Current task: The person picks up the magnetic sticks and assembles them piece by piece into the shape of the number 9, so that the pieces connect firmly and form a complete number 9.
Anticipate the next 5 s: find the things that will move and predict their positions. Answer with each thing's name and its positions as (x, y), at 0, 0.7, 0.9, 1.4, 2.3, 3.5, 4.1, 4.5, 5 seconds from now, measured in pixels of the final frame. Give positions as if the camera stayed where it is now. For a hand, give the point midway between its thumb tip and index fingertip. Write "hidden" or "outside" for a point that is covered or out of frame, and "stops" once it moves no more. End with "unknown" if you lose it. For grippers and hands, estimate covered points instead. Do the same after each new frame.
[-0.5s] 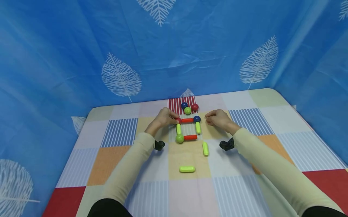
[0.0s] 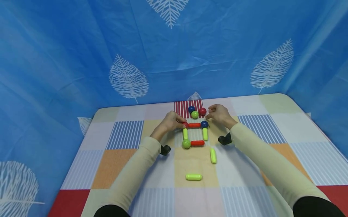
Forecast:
red magnetic ball: (202, 112) (202, 112) (203, 111) (218, 118) (220, 139) (210, 144) stops
left hand: (187, 124) (187, 124) (187, 124) (188, 124) (188, 125) (188, 122) (193, 145) stops
right hand: (208, 113) (203, 109) (203, 109) (219, 116) (221, 138) (210, 143) stops

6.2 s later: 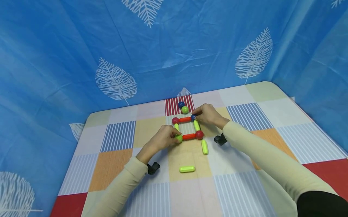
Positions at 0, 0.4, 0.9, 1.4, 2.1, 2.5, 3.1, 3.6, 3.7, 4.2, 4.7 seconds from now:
left hand: (182, 139) (181, 130) (180, 120) stops
right hand: (195, 116) (196, 116) (194, 117) (194, 117) (194, 117) (198, 116) (211, 140) (205, 146) stops

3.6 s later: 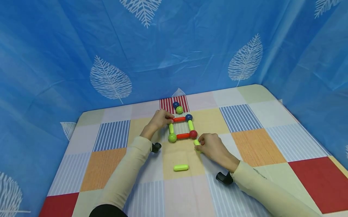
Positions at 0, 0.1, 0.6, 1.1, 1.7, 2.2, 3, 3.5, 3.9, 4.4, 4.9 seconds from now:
left hand: (175, 119) (175, 119) (174, 119) (175, 119) (174, 119) (175, 119) (175, 119) (174, 119) (175, 120) (176, 119) (175, 107)
right hand: (199, 145) (199, 145) (201, 141) (199, 143) (199, 144) (197, 144) (196, 144) (199, 134) (193, 116) (189, 117) (190, 118)

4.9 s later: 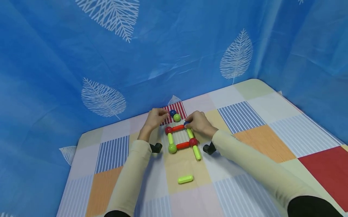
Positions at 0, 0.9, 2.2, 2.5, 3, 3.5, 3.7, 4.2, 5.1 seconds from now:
blue magnetic ball: (173, 113) (169, 115) (153, 154) (166, 162) (186, 166) (195, 167) (197, 167) (200, 163) (200, 162)
left hand: (170, 114) (171, 113) (155, 153) (168, 161) (189, 166) (199, 167) (201, 166) (204, 164) (204, 164)

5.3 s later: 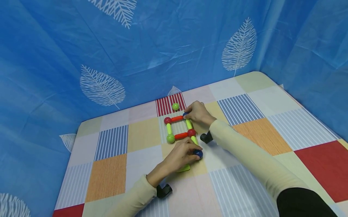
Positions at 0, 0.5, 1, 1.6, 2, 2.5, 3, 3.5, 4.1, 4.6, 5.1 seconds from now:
yellow-green magnetic stick: (184, 169) (184, 169) (184, 169) (181, 166) (182, 159) (184, 157) stops
left hand: (202, 155) (198, 157) (188, 170) (184, 168) (185, 161) (187, 159) (190, 159) (189, 158) (189, 157) (190, 156) (185, 127)

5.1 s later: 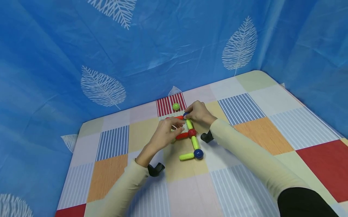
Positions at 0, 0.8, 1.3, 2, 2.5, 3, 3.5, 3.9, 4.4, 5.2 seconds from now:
green magnetic ball: (176, 107) (177, 107) (177, 108) (163, 113) (152, 127) (158, 147) (172, 159) stops
left hand: (185, 126) (179, 105) (179, 105) (164, 110) (153, 125) (160, 147) (174, 158) stops
right hand: (186, 115) (186, 115) (186, 115) (186, 115) (185, 115) (185, 115) (185, 115) (185, 114) (178, 140) (181, 160)

